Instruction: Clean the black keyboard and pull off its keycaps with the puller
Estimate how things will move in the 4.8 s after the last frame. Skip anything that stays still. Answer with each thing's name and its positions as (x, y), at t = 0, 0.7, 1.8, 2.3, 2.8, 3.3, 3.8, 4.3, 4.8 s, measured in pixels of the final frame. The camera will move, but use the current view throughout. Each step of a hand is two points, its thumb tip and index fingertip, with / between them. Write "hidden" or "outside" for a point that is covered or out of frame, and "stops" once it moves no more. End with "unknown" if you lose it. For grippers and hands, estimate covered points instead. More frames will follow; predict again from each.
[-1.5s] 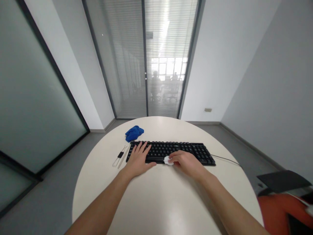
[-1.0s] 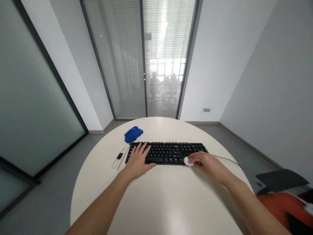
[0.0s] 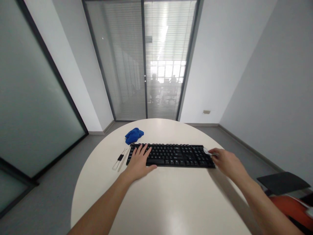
white cleaning wipe: (207, 151) (186, 142) (161, 157) (168, 151) (197, 132) (194, 135) (194, 136) (195, 137) (195, 138)
right hand: (213, 156)/(209, 153) (191, 146)/(186, 144) (167, 159)/(159, 158) (173, 156)/(166, 155) (200, 138)/(196, 134) (195, 136)/(194, 135) (194, 137)/(193, 135) (196, 138)/(196, 139) (200, 138)/(202, 137)

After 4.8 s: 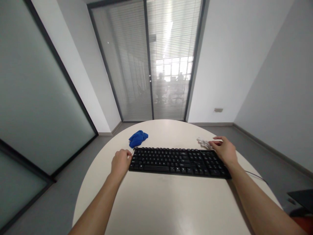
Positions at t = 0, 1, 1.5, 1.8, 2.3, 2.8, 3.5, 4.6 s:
black keyboard: (177, 161) (177, 161) (177, 161) (177, 161) (185, 166) (195, 168) stops
thin long-handled brush: hidden (133, 152) (138, 146) (143, 151) (143, 152) (154, 164) (175, 155) (157, 164)
left hand: (130, 155)/(130, 156) (130, 153)/(128, 157) (138, 148)/(138, 151) (144, 150)/(144, 153) (144, 151)/(145, 153) (155, 153)/(155, 156) (145, 157)/(144, 151) (150, 150)/(152, 154)
right hand: (210, 142)/(213, 140) (198, 139)/(199, 140) (179, 147)/(178, 142) (169, 172)/(169, 148) (184, 183)/(179, 153) (166, 173)/(165, 155) (176, 157)/(171, 153) (160, 171)/(153, 160)

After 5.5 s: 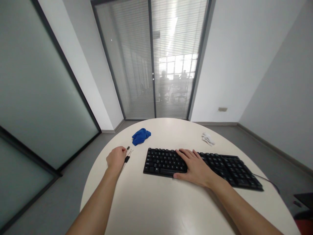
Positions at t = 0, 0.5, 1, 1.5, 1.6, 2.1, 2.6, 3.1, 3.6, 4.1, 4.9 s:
thin long-handled brush: (120, 157) (110, 158) stops
blue cloth: (141, 136) (143, 134) (131, 136) (126, 136) stops
black wire keycap puller: (127, 159) (127, 159) (127, 159) (128, 155) (131, 153) (152, 148) (152, 151) (156, 137) (148, 144) (151, 139) (150, 142)
left hand: (126, 150)/(126, 152) (146, 141)/(148, 136) (134, 140)/(135, 139) (129, 156)/(128, 156) (128, 154)/(128, 155) (155, 146)/(153, 145) (149, 149)/(149, 147) (144, 149)/(148, 148) (140, 140)/(141, 136) (144, 143)/(143, 141) (144, 151)/(146, 150)
right hand: (175, 176)/(176, 150) (175, 177)/(175, 150) (175, 177)/(175, 151) (174, 179)/(174, 151) (174, 180)/(173, 152) (169, 165)/(168, 145) (159, 156)/(156, 155) (153, 137)/(155, 144) (147, 147)/(154, 154) (153, 139)/(152, 139) (148, 145)/(148, 147)

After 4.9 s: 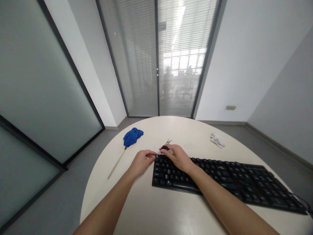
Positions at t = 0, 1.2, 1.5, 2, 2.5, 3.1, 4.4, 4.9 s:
left hand: (156, 157)/(157, 155) (157, 156)/(159, 154) (157, 157)/(159, 154) (156, 156)/(158, 154) (157, 155)/(160, 153) (157, 156)/(160, 152) (158, 153)/(158, 150) (156, 150)/(158, 149)

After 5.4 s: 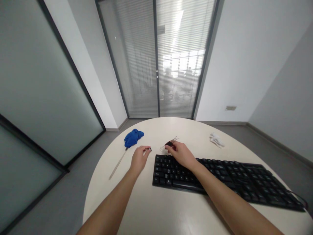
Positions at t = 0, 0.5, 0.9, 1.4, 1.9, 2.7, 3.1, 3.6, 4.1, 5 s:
black wire keycap puller: (169, 144) (180, 150) (181, 153) (180, 153) (180, 153) (180, 153) (180, 153) (180, 154) (179, 152) (169, 150)
black keycap: (150, 149) (151, 147) (151, 138) (151, 134) stops
left hand: (150, 150)/(151, 148) (150, 148)/(152, 146) (151, 138)/(152, 138) (151, 135)/(152, 134) (150, 136)/(150, 132) (150, 136)/(150, 134) (150, 136)/(150, 133) (155, 139)/(156, 137) (162, 156)/(165, 151) (162, 156)/(165, 150)
right hand: (166, 146)/(167, 149) (178, 153)/(176, 156) (178, 154)/(174, 156) (177, 153)/(173, 155) (177, 154)/(174, 155) (177, 154)/(174, 156) (177, 154)/(174, 156) (177, 154)/(173, 155) (177, 152)/(173, 153) (167, 152)/(170, 157)

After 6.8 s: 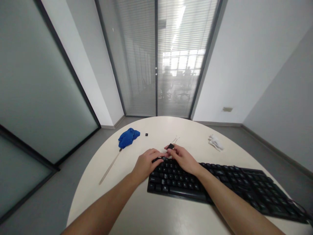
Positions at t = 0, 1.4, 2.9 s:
black keycap: (164, 157) (152, 140) (150, 136)
left hand: (162, 160)/(166, 156) (151, 141)/(152, 139) (149, 137)/(151, 136)

